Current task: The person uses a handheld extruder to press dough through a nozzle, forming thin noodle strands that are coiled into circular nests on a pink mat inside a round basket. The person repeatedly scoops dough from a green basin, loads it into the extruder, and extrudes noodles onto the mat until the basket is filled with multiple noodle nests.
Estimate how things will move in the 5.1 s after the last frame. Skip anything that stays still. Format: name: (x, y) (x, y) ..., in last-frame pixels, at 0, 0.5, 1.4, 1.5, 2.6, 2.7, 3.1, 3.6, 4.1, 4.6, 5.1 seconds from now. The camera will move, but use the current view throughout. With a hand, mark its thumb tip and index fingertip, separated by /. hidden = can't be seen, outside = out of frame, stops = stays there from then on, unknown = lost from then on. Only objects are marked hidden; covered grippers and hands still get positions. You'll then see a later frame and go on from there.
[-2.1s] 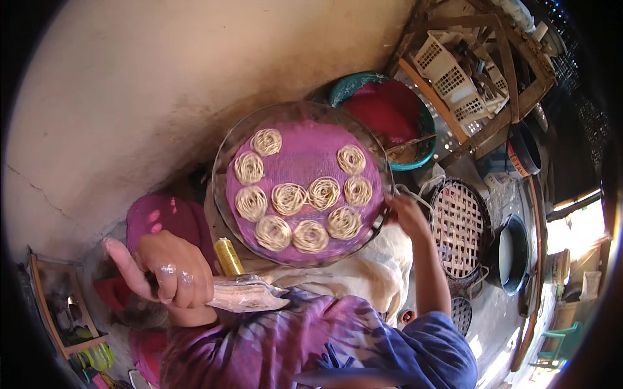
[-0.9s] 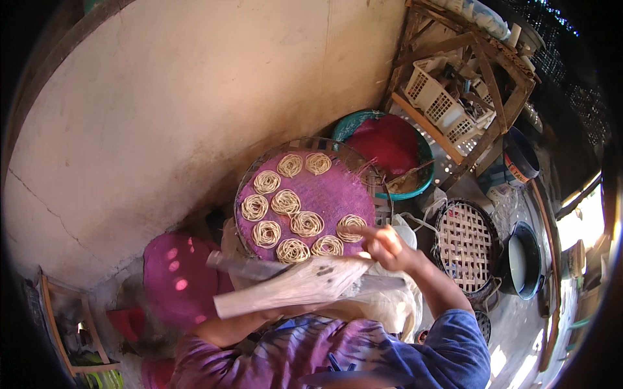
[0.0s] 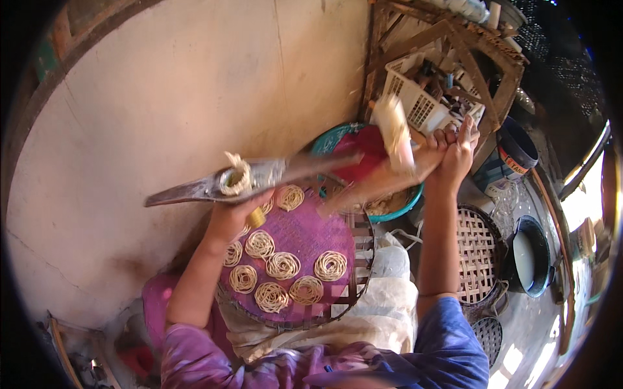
extruder barrel with brass nozzle and dark handles: (237, 182) (103, 209) (100, 270) (98, 269) (220, 218) (241, 211) (296, 188) (315, 198) (304, 147) (307, 123) (287, 126)
wooden extruder plunger: (399, 167) (184, 182) (145, 239) (145, 238) hidden hidden hidden (213, 202) (219, 220) (235, 212) (214, 185)
wooden dough spatula: (389, 199) (389, 199) (389, 199) (389, 199) (380, 203) (381, 205) (409, 185) (358, 220) (345, 114) (377, 147) (366, 155)
left hand: (272, 194)/(273, 181) (102, 192)/(107, 196) (91, 252)/(98, 254) (89, 253)/(96, 256) (211, 197)/(200, 187) (230, 189)/(221, 186) (296, 188)/(287, 178) (314, 198)/(303, 191) (319, 148)/(311, 134) (336, 134)/(325, 122) (300, 133)/(291, 127)
right hand: (463, 120)/(455, 122) (310, 192)/(299, 188) (306, 190)/(295, 190) (308, 187)/(297, 188) (397, 211)/(398, 212) (397, 212)/(399, 213) (446, 193)/(442, 190) (398, 226)/(379, 205) (380, 184)/(389, 158) (398, 216)/(407, 180) (395, 219)/(385, 186)

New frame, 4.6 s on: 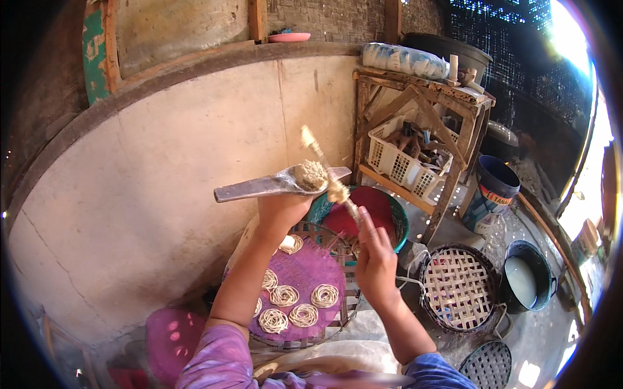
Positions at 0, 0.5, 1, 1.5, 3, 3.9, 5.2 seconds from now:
extruder barrel with brass nozzle and dark handles: (302, 179) (289, 183) (276, 182) (250, 219) (289, 246) (292, 252) (259, 241)
wooden extruder plunger: (251, 238) (235, 221) (211, 231) (310, 277) (294, 226) (299, 233) (267, 220)
wooden dough spatula: (336, 185) (340, 198) (371, 211) (377, 242) hidden hidden hidden
left hand: (321, 186)/(314, 178) (298, 188)/(291, 183) (278, 183)/(275, 180) (252, 205)/(255, 208) (239, 210)/(253, 205) (242, 209)/(254, 209) (193, 197)/(208, 195)
right hand: (365, 236)/(363, 207) (370, 247)/(361, 222) (386, 228)/(385, 220) (336, 258)/(300, 290) (307, 221)/(317, 251) (327, 223)/(320, 252) (331, 245)/(327, 243)

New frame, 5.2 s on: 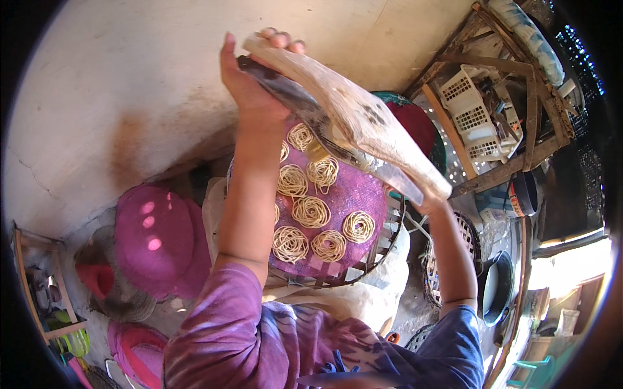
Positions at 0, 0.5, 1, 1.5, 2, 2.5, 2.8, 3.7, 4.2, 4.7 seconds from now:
extruder barrel with brass nozzle and dark handles: (331, 144) (312, 159) (315, 165) (325, 164) (376, 154) (374, 145) (382, 161) (359, 145) (356, 182) (362, 192)
wooden extruder plunger: (358, 117) (342, 125) (342, 132) (353, 133) (398, 136) (397, 130) (399, 144) (384, 132) (375, 164) (381, 175)
left hand: (231, 36)/(265, 38) (190, 35)/(214, 36) (190, 36)/(217, 38) (203, 30)/(240, 34) (321, 66)/(351, 74) (323, 57)/(344, 67) (336, 74)/(351, 84) (290, 43)/(307, 58) (297, 86)/(316, 99) (308, 93)/(322, 106)
right hand: (389, 168)/(380, 161) (350, 184)/(337, 170) (339, 198)/(325, 187) (371, 163)/(360, 146) (422, 148)/(404, 184) (423, 146)/(413, 187) (430, 165)/(421, 201) (419, 144)/(386, 167) (413, 180)/(399, 209) (416, 192)/(407, 223)

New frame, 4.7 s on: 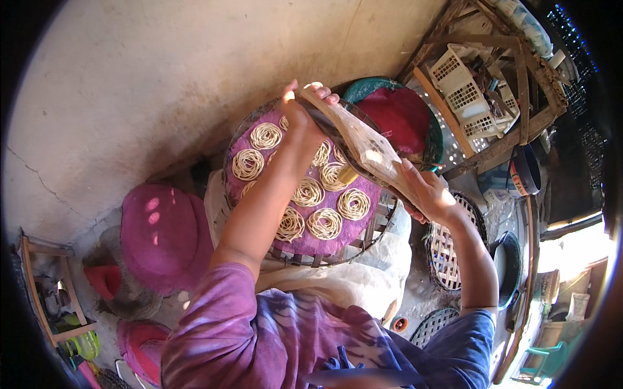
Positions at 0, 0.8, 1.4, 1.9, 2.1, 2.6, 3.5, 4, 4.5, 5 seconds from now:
extruder barrel with brass nozzle and dark handles: (352, 167) (351, 155) (372, 159) (382, 170) (390, 172) (382, 171) (134, 274) (173, 265) (211, 259) (419, 214)
wooden extruder plunger: (370, 150) (366, 130) (390, 143) (399, 153) (404, 155) (394, 150) (157, 267) (192, 285) (229, 290) (454, 200)
left hand: (295, 79)/(308, 89) (271, 69)/(281, 83) (321, 75)/(334, 89) (329, 77)/(338, 95) (340, 83)/(347, 102) (323, 86)/(329, 104) (67, 251)/(99, 264) (66, 250)/(106, 282) (72, 227)/(115, 277) (195, 217)/(174, 207)
right hand: (405, 163)/(402, 198) (362, 160)/(355, 158) (413, 157)/(419, 186) (425, 170)/(426, 192) (434, 168)/(430, 197) (417, 158)/(388, 170) (420, 205)/(413, 205) (433, 179)/(400, 174) (457, 197)/(430, 185) (433, 263)/(405, 246)

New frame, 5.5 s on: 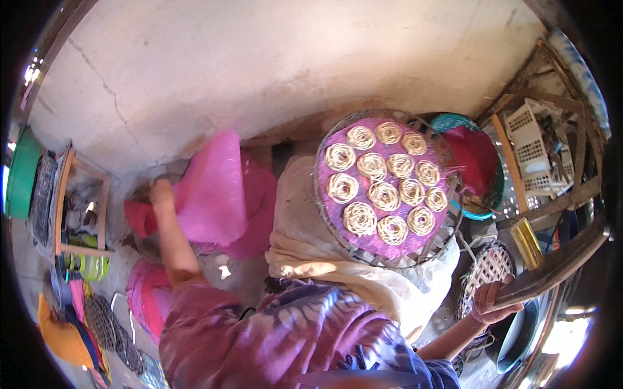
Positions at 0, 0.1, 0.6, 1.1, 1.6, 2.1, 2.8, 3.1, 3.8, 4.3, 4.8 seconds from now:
extruder barrel with brass nozzle and dark handles: (537, 263) (536, 268) (535, 284) (530, 278) (514, 266) (387, 232) (410, 141) (435, 125) (423, 85) (442, 139) (412, 99)
wooden extruder plunger: (555, 270) (555, 273) (553, 294) (548, 292) (533, 276) (399, 253) (518, 207) (499, 170) (450, 129) (380, 87) (371, 137)
round bright pink mat: (212, 190) (213, 170) (363, 118) (386, 177) (386, 184) stops
wooden dough spatula: (478, 204) (478, 204) (478, 204) (478, 204) (478, 204) (478, 204) hidden hidden (472, 195) (482, 186) (479, 162)
left hand: (179, 177)/(176, 179) (169, 151)/(168, 151) (370, 144)/(389, 128) (394, 238)/(399, 232) (405, 256)/(403, 246) (413, 277)/(423, 269) (415, 163)/(418, 152) (444, 135)/(449, 117) (427, 100)/(432, 70) (446, 127)/(440, 118) (426, 116)/(424, 94)
right hand: (520, 307)/(507, 277) (519, 311)/(507, 278) (514, 330)/(506, 291) (509, 325)/(502, 291) (502, 314)/(485, 282) (437, 253)/(433, 238) (557, 167)/(558, 161) (543, 194)/(538, 190) (483, 208)/(482, 210) (505, 215)/(495, 228) (499, 212)/(505, 188)

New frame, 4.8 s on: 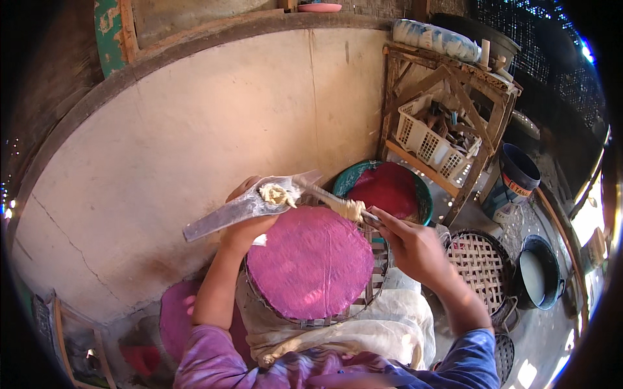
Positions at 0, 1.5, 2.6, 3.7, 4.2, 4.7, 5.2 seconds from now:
extruder barrel with brass nozzle and dark handles: (271, 196) (307, 203) (288, 217) (348, 289) (306, 280) (294, 275) (306, 283)
wooden extruder plunger: (255, 238) (226, 196) (378, 267) (397, 243) (320, 257) (306, 254) (318, 265)
wooden dough spatula: (346, 206) (347, 209) (406, 221) stops
left hand: (289, 201)/(277, 188) (300, 191)/(296, 184) (316, 219)/(313, 206) (303, 257)/(316, 200) (244, 220)/(257, 218) (223, 216)/(235, 216) (241, 222)/(246, 228)
right hand: (384, 229)/(376, 210) (380, 225)/(365, 203) (402, 265)/(382, 300) (426, 268)/(367, 313) (347, 263)/(346, 283) (339, 258)/(343, 271) (361, 257)/(352, 287)

